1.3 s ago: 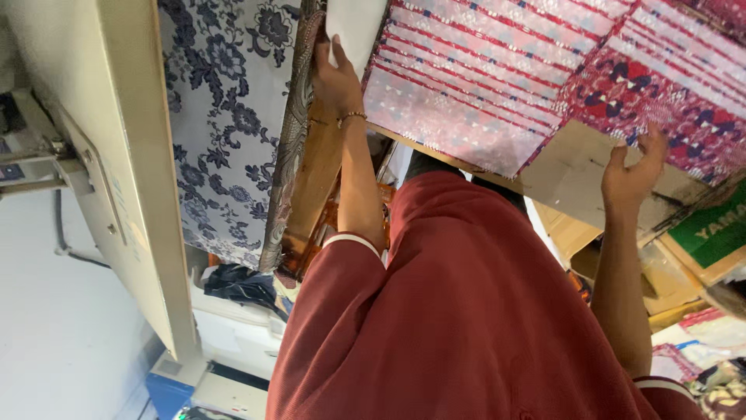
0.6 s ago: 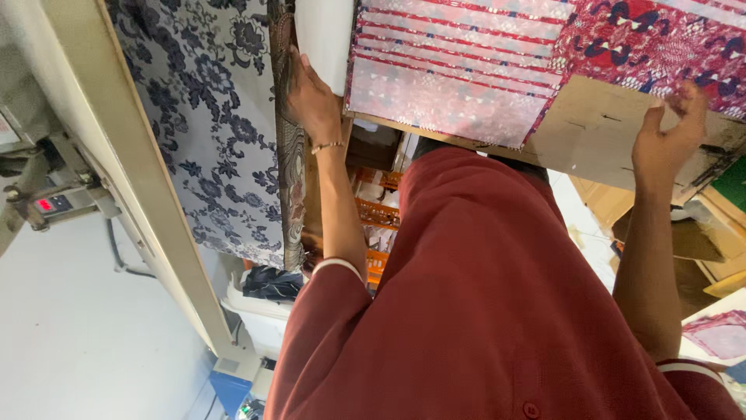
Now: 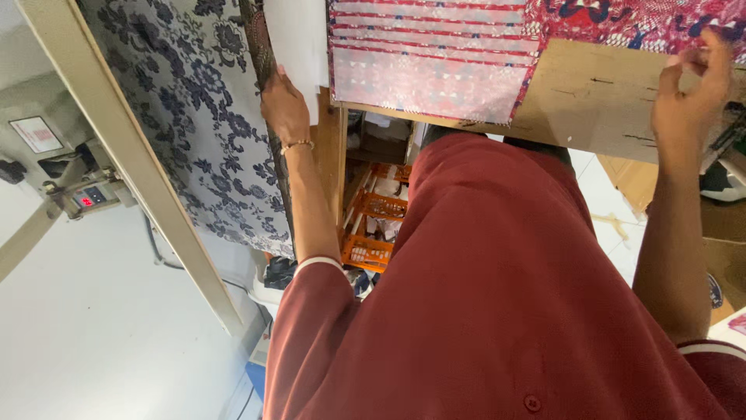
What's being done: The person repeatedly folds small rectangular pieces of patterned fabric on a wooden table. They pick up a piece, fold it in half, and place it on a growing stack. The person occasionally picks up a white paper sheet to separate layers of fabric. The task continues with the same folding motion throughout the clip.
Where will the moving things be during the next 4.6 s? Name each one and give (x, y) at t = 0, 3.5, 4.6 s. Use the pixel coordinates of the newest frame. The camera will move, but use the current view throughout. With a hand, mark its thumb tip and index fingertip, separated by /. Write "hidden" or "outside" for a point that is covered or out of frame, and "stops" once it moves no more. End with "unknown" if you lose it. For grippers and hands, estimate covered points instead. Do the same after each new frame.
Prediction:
white interfacing strip: (297, 44) outside (686, 2)
right hand: (676, 81)/(696, 49) outside outside

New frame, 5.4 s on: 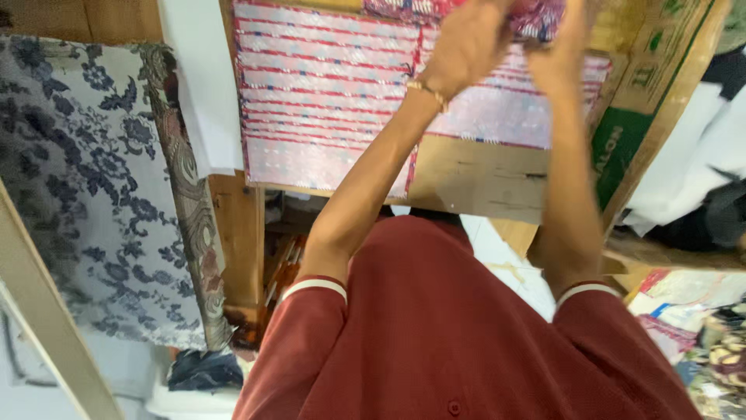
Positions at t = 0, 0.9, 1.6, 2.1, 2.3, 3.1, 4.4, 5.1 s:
red patterned fabric strip: (530, 18) (490, 134) (504, 117) (507, 118) (505, 114) (538, 144) stops
white interfacing strip: (200, 82) (200, 82) (200, 82) (200, 82) (200, 82) (258, 60) (518, 211) (516, 173)
left hand: (524, 45)/(543, 20) (419, 123)/(414, 114) (418, 101)/(407, 97) (419, 104)/(408, 100) (429, 124)/(420, 106) (238, 122)/(223, 113) (571, 221)/(552, 214) (529, 150)/(514, 111)
right hand: (532, 37)/outside (574, 149)/(578, 141) (584, 125)/(604, 107) (574, 135)/(601, 109) (515, 139)/(522, 123) (464, 147)/(469, 122) (577, 218)/(546, 195) (574, 249)/(561, 240)

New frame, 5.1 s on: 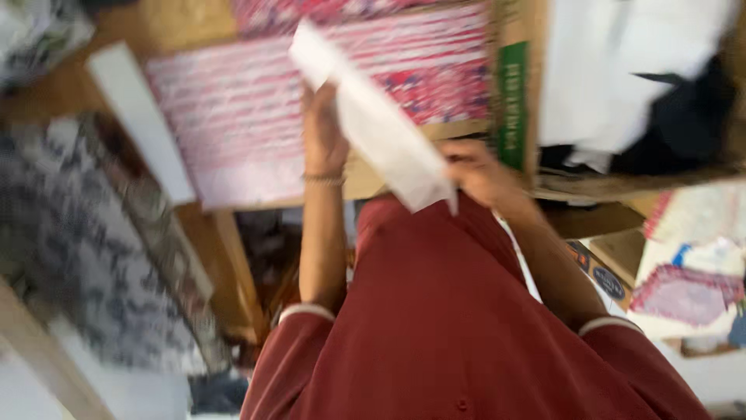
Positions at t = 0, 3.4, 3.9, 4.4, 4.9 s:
white interfacing strip: (375, 119) (301, 100) stops
red patterned fabric strip: hidden hidden hidden (326, 70) (368, 122)
left hand: (331, 86)/(319, 60) (246, 133)/(234, 126) unknown

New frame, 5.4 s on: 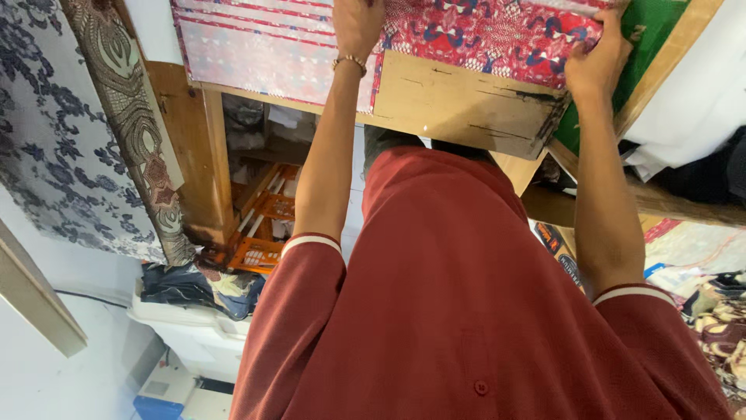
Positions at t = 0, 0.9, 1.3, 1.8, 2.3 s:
red patterned fabric strip: (484, 33) (447, 21) stops
white interfacing strip: (154, 29) outside outside outside outside
left hand: outside outside outside/(141, 4) outside/(129, 8) (86, 37)/(92, 37)
right hand: (584, 48)/(598, 15) (474, 66)/(482, 63) (469, 62)/(477, 57) (463, 50)/(468, 43) (483, 48)/(487, 37)

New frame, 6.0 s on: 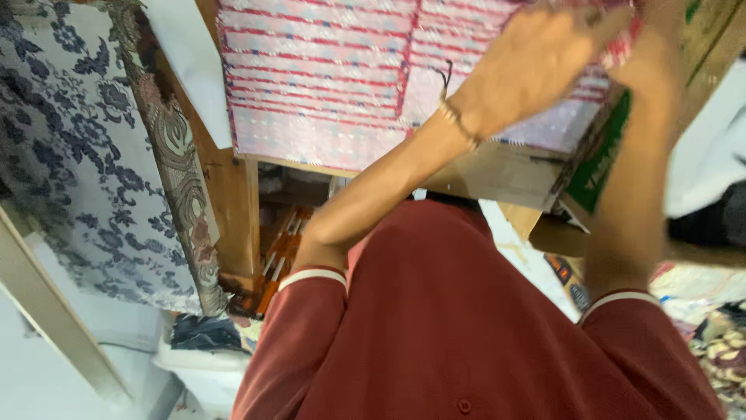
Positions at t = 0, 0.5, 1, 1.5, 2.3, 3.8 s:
red patterned fabric strip: (618, 41) (475, 147) (496, 104) (500, 105) (493, 110) (493, 110)
white interfacing strip: (192, 64) (192, 64) (192, 64) (192, 64) (192, 73) (423, 160)
left hand: (581, 51)/(598, 26) (419, 115)/(421, 115) (423, 83)/(418, 80) (425, 77)/(414, 69) (183, 73)/(184, 82) (367, 117)/(371, 101)
right hand: (582, 35)/outside (556, 172)/(558, 156) (574, 130)/(576, 125) (573, 129)/(577, 128) (461, 137)/(473, 116) (473, 188)/(468, 170)

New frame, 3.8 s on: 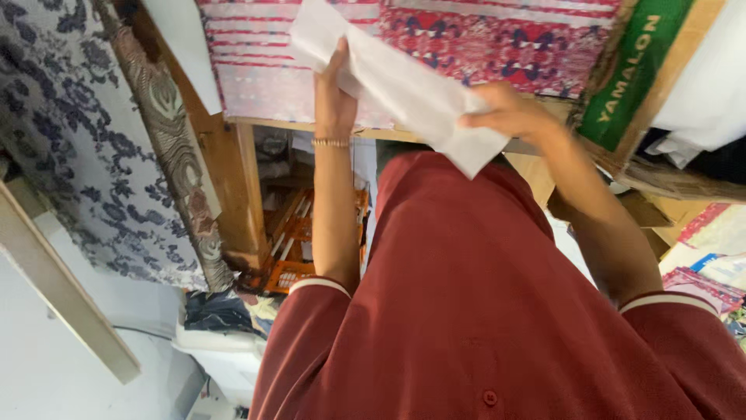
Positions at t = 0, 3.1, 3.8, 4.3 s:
white interfacing strip: (399, 87) (513, 75) (513, 75) hidden
red patterned fabric strip: hidden outside (503, 108) (500, 90)
left hand: (341, 51)/(347, 36) outside (412, 87)/(410, 85) (406, 69)/(399, 66)

